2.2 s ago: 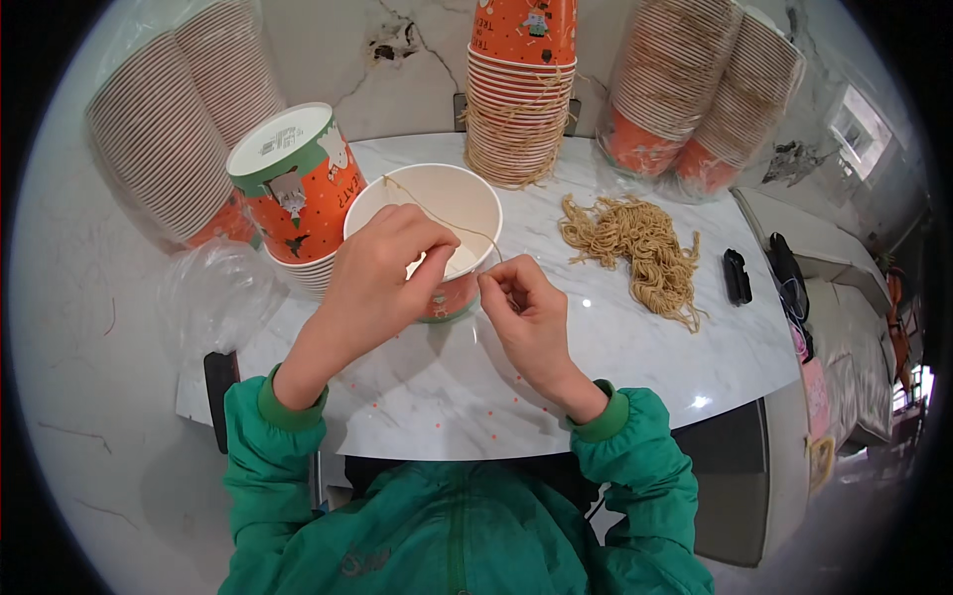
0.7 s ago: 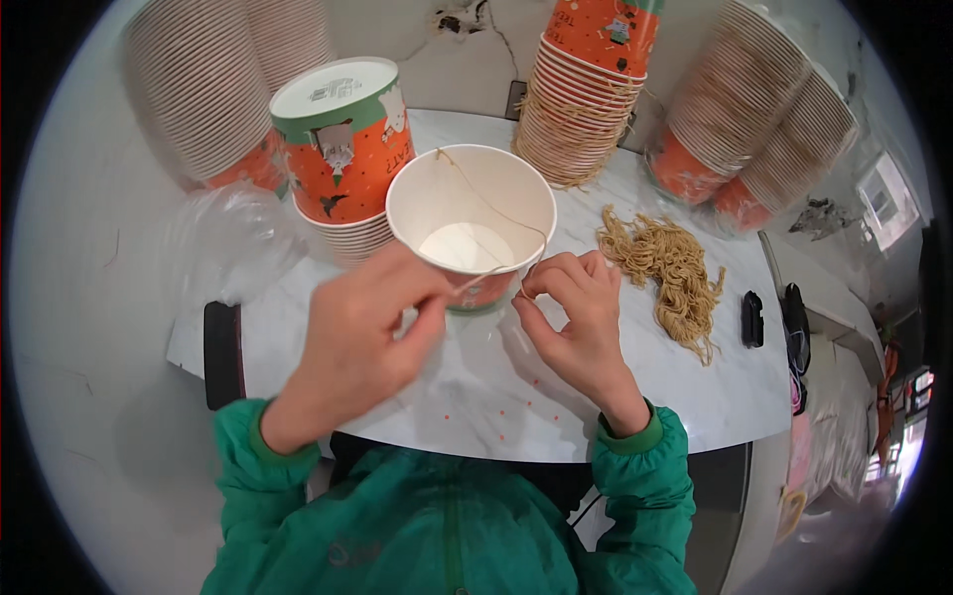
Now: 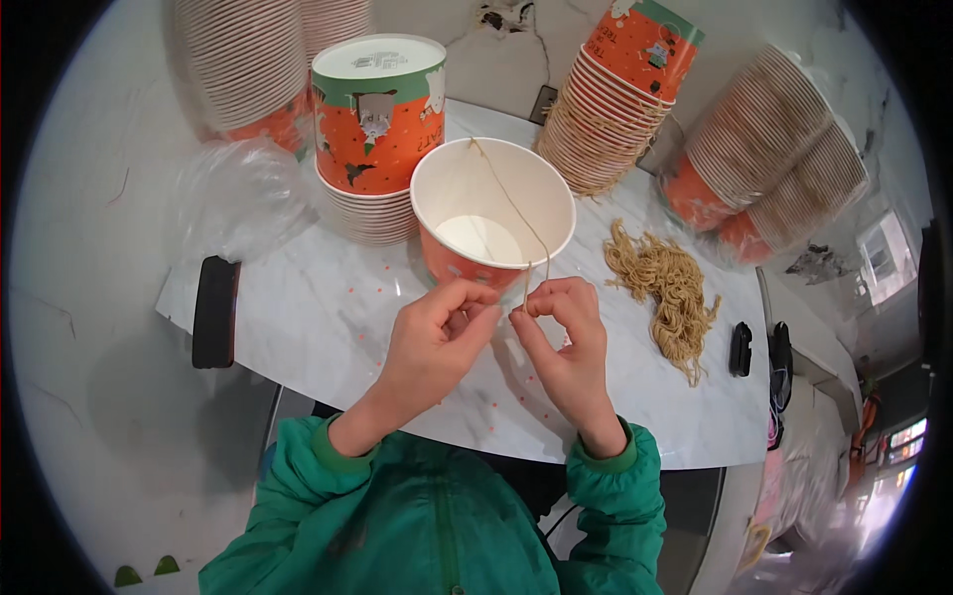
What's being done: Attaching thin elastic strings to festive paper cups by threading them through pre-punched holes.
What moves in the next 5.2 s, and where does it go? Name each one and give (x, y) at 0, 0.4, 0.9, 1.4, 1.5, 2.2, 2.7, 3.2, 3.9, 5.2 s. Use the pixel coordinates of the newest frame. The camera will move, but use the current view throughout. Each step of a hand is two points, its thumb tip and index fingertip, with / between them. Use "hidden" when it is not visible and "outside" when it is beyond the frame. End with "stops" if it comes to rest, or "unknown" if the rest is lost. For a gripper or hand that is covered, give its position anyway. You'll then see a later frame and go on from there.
orange and green paper cup: (488, 217) (505, 213) (512, 212) (515, 214) (512, 214) (503, 210) (490, 206) stops
thin tan elastic string: (530, 231) (539, 235) (544, 240) (541, 239) (539, 237) (538, 229) (489, 212) (497, 210) (491, 226) (500, 227)
left hand: (496, 314)/(495, 305) (524, 282)/(524, 283) (516, 284)/(515, 282) (523, 295)/(521, 288) (522, 296)/(519, 290) (499, 303)/(498, 292) (455, 292)/(461, 273) (462, 284)/(468, 266) (467, 295)/(466, 295) (472, 296)/(472, 298)
right hand: (515, 321)/(526, 315) (526, 317)/(535, 307) (528, 323)/(533, 314) (538, 308)/(542, 285) (537, 305)/(539, 286) (518, 295)/(528, 281) (488, 281)/(485, 266) (494, 280)/(495, 268) (498, 305)/(494, 288) (502, 308)/(495, 293)

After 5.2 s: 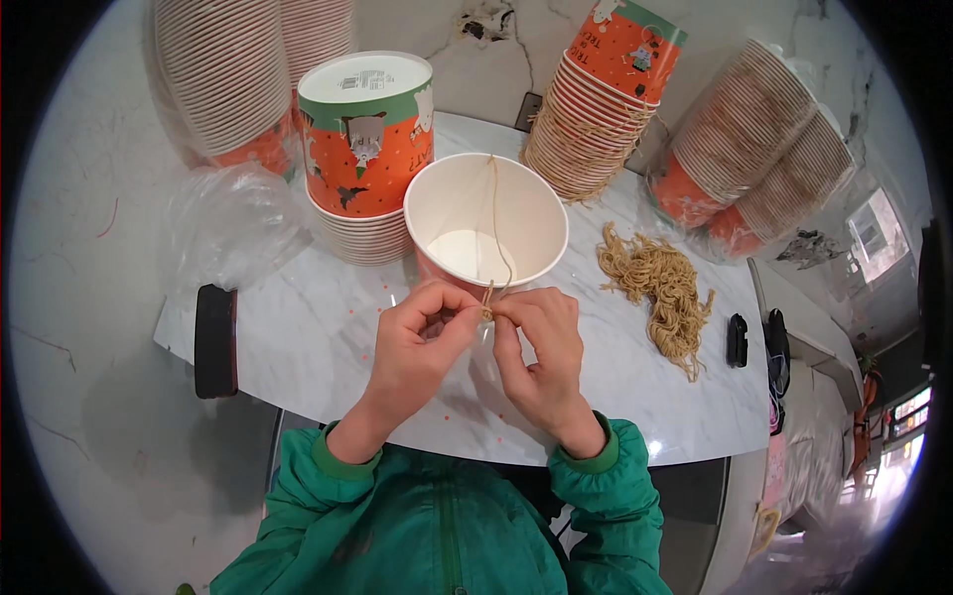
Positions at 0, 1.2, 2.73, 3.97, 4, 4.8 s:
left hand: (474, 313)/(474, 314) (467, 305)/(468, 304) (491, 316)/(497, 320) (506, 318)/(511, 314) (505, 317)/(511, 310) (500, 304)/(516, 297)
right hand: (504, 322)/(497, 308) (504, 328)/(505, 313) (510, 330)/(511, 305) (534, 324)/(533, 306) (540, 322)/(534, 308) (549, 319)/(539, 319)

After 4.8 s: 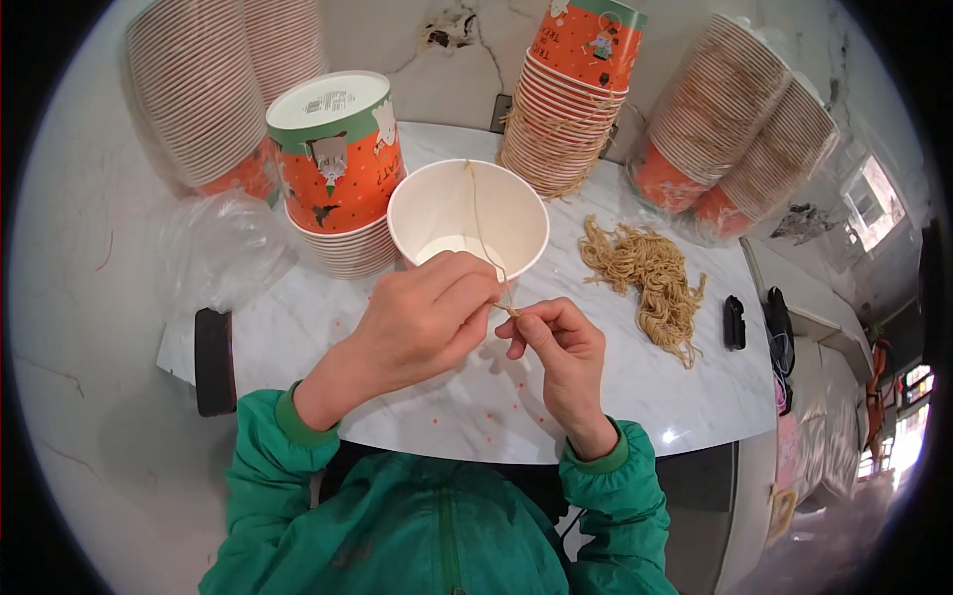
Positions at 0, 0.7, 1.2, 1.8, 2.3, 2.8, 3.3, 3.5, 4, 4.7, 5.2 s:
orange and green paper cup: (468, 231) (473, 226) (472, 226) (471, 233) (512, 238) (510, 234) (505, 236) (506, 236) (529, 232) stops
thin tan elastic string: (484, 245) (496, 235) (500, 235) (513, 240) (546, 258) (537, 275) (538, 180) (543, 180) (530, 276) (544, 241) (558, 236)
left hand: (474, 306)/(487, 297) (469, 298)/(472, 291) (460, 315)/(466, 297) (487, 305)/(489, 298) (435, 280)/(444, 269) (434, 279)/(440, 270) (459, 305)/(465, 290) (453, 295)/(457, 281) (413, 267)/(415, 245) (517, 276)/(516, 291) (489, 283)/(506, 257)
right hand: (525, 317)/(516, 318) (510, 342)/(509, 331) (520, 299)/(495, 279) (542, 296)/(535, 272) (596, 269)/(590, 254) (580, 301)/(581, 276) (494, 319)/(487, 283) (505, 303)/(494, 277) (559, 283)/(561, 270) (536, 319)/(526, 300) (532, 319)/(538, 308)

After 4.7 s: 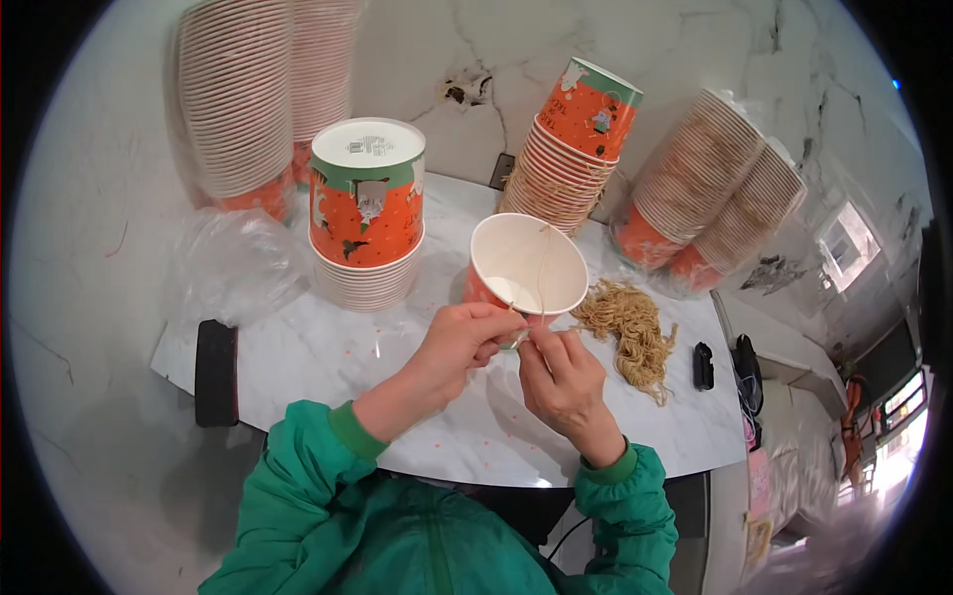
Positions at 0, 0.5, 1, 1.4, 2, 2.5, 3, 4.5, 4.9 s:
orange and green paper cup: (524, 277) (533, 277) (527, 274) (523, 270) (576, 54) (595, 75) (591, 110) (605, 117) (605, 117)
thin tan elastic string: (542, 290) (554, 286) (538, 325) (559, 219) (575, 104) hidden hidden hidden hidden
orange and green paper cup: (366, 192) (366, 192) (366, 192) (366, 192) (366, 192) (366, 192) (366, 192) (396, 180) (430, 176)
short stack of upside-down paper cups: (365, 286) (365, 286) (365, 286) (365, 286) (365, 286) (365, 286) (365, 286) (378, 268) (406, 256)
left hand: (517, 318)/(516, 332) (494, 324)/(512, 302) (485, 318)/(503, 299) (446, 305)/(461, 269) (464, 319)/(486, 293) (468, 322)/(488, 295) (480, 328)/(497, 303) (464, 319)/(454, 293) (439, 291)/(431, 255)
right hand: (531, 357)/(525, 340) (526, 357)/(533, 347) (526, 375)/(532, 342) (490, 304)/(511, 299) (621, 79)/(611, 84) (625, 113)/(616, 120) (595, 166)/(586, 173) (438, 157)/(442, 145) (474, 155)/(476, 148)

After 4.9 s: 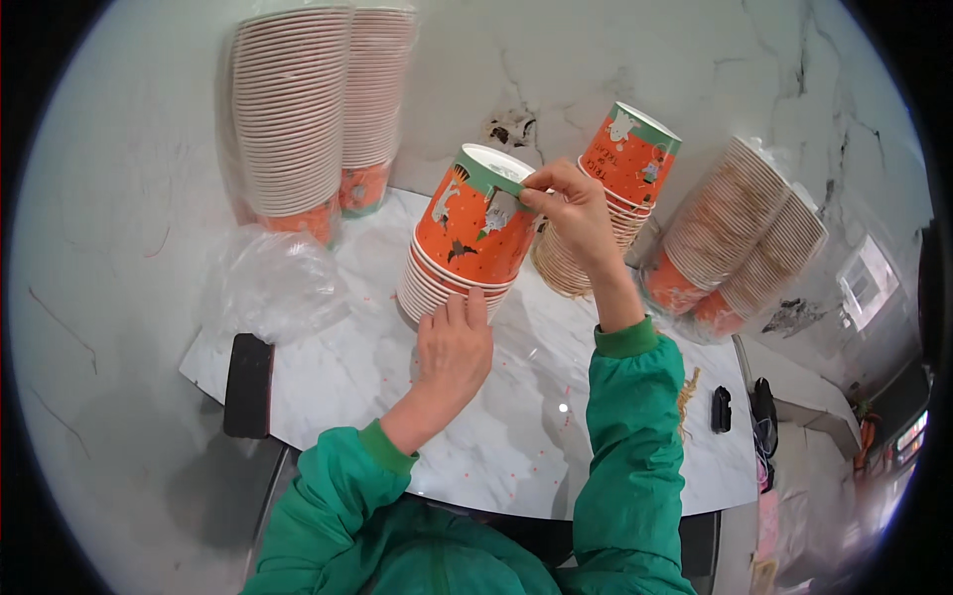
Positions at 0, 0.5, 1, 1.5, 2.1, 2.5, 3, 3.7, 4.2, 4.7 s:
orange and green paper cup: (479, 216) (481, 210) (599, 128) (588, 278) (539, 319) (523, 346) (528, 345) (499, 322) stops
short stack of upside-down paper cups: (453, 292) (466, 287) (482, 241) (466, 214) stops
left hand: (479, 327)/(475, 292) (461, 320)/(469, 285) (472, 322)/(476, 294) (476, 320)/(478, 303) (515, 348)/(543, 316) (519, 345)/(524, 314) (547, 368)/(548, 344) (548, 380)/(544, 368) (537, 373)/(542, 361) (543, 371)/(539, 361)
right hand: (523, 199)/(526, 192) (510, 197)/(509, 188) (676, 145)/(672, 134) (632, 310)/(615, 295) (573, 349)/(558, 341) (586, 341)/(583, 336) (564, 368)/(578, 343) (556, 367)/(565, 349) (553, 363)/(563, 347) (562, 365)/(563, 350)

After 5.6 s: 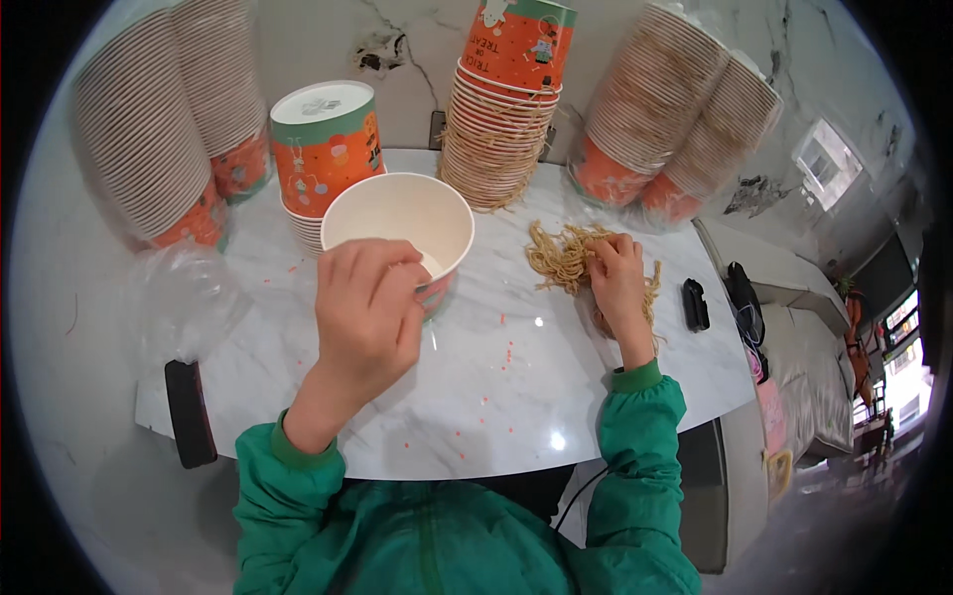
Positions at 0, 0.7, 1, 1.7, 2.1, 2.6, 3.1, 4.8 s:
orange and green paper cup: (399, 244) (394, 242) (394, 242) (394, 242) (394, 242) (394, 242) (394, 242) (387, 263)
thin tan elastic string: hidden hidden hidden hidden (543, 294) (507, 331) (473, 369) (534, 329)
left hand: (392, 295)/(414, 278) (420, 314)/(436, 294) (421, 310)/(435, 293) (438, 321)/(450, 292) (444, 326)/(445, 307) (385, 381)/(385, 376) (334, 406)/(336, 399) (419, 299)/(427, 279)
right hand: (591, 259)/(590, 248) (602, 237)/(599, 231) (598, 236)/(598, 228) (528, 268)/(528, 260) (455, 328)/(456, 322) (408, 384)/(401, 374) (356, 413)/(354, 403) (442, 292)/(443, 303)

